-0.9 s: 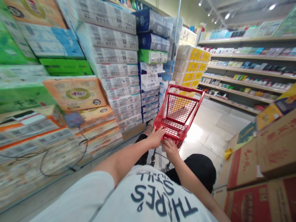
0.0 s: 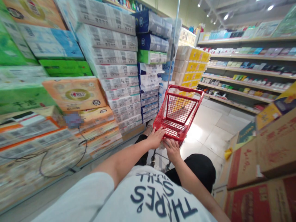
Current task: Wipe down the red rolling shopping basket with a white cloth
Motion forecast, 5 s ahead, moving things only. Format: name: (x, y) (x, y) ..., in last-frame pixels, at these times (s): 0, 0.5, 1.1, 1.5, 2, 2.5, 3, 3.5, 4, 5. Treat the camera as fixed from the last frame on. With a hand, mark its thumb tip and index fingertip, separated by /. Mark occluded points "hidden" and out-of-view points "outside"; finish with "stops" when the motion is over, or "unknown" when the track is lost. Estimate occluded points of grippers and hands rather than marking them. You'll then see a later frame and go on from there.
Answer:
white cloth: (163, 145) (163, 144) (165, 144) (162, 146) (162, 148) (163, 150) (163, 144) (162, 148) (172, 148) (165, 144)
right hand: (167, 146)/(162, 142) (167, 146)/(162, 142) (169, 145)/(165, 142) (168, 146)/(164, 140) (165, 147)/(162, 144) (164, 149)/(162, 148) (166, 144)/(163, 141) (164, 147)/(161, 145) (173, 146)/(170, 143) (168, 143)/(166, 140)

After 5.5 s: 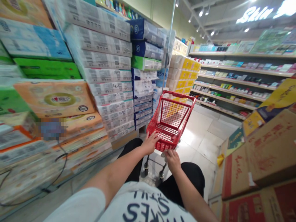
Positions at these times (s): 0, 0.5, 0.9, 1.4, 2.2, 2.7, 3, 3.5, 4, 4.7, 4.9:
red rolling shopping basket: (169, 125) (170, 125) (169, 125) (168, 126) (168, 129) (170, 131) (175, 130) (182, 130) stops
white cloth: (164, 155) (165, 155) (163, 152) (159, 156) (157, 157) (153, 158) (154, 156) (157, 150) (158, 152) (158, 155) (155, 151)
left hand: (153, 146)/(161, 138) (153, 146)/(161, 139) (153, 149)/(160, 141) (150, 145)/(156, 142) (147, 152)/(156, 145) (146, 151)/(154, 144) (149, 147)/(154, 141) (156, 142)/(160, 133) (154, 142)/(159, 133) stops
right hand: (166, 155)/(164, 152) (167, 153)/(165, 152) (167, 153)/(164, 148) (162, 156)/(159, 152) (161, 157)/(159, 153) (158, 159)/(156, 154) (156, 157)/(155, 152) (162, 151)/(159, 146) (161, 153)/(159, 149) (160, 155)/(158, 152) (161, 152)/(157, 148)

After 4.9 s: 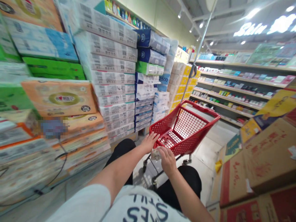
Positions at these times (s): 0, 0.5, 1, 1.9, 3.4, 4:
red rolling shopping basket: (180, 132) (180, 132) (180, 132) (180, 133) (175, 129) (172, 129)
white cloth: (156, 154) (156, 154) (155, 157) (158, 159) (158, 151) (161, 152)
right hand: (162, 155)/(158, 150) (160, 156)/(156, 150) (158, 158)/(154, 152) (160, 161)/(157, 156) (161, 154)/(158, 149) (165, 154)/(161, 151)

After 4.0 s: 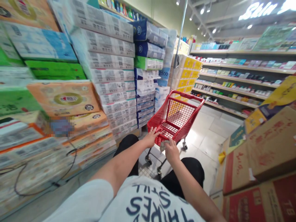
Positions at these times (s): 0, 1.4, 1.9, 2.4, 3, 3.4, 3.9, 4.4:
red rolling shopping basket: (173, 122) (177, 125) (177, 124) (178, 124) (177, 125) (177, 126) (179, 125) (180, 126)
white cloth: (164, 145) (162, 151) (161, 149) (159, 149) (156, 147) (153, 148) (153, 149) (153, 154)
left hand: (153, 141)/(160, 132) (160, 143)/(167, 139) (161, 143)/(167, 140) (160, 143)/(166, 141) (156, 141)/(162, 142) (152, 142)/(160, 143) stops
right hand: (167, 146)/(164, 143) (163, 151)/(160, 149) (162, 150)/(159, 147) (162, 151)/(158, 148) (159, 150)/(156, 147) (155, 152)/(152, 148) (156, 153)/(152, 149) (155, 156)/(153, 154)

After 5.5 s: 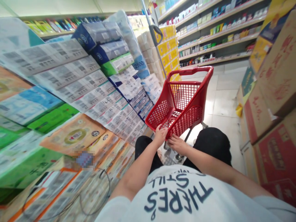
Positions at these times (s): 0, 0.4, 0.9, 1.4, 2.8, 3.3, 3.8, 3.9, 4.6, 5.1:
white cloth: (168, 144) (170, 148) (170, 149) (168, 140) (161, 123) (161, 123) (159, 125) (162, 123) (161, 123) (166, 119)
left hand: (166, 130)/(170, 131) (165, 131)/(169, 132) (165, 130)/(169, 132) (166, 128)/(170, 128) (164, 131)/(160, 123) (164, 131)/(160, 121) (159, 130)/(155, 122) (159, 129)/(155, 122) (157, 130)/(155, 123) (165, 123)/(160, 114)
right hand: (169, 145)/(168, 144) (170, 146)/(170, 146) (171, 146)/(171, 146) (170, 140)/(167, 140) (163, 119)/(162, 117) (162, 122)/(162, 120) (164, 122)/(159, 120) (166, 120)/(162, 117) (164, 121)/(160, 119) (170, 118)/(166, 115)

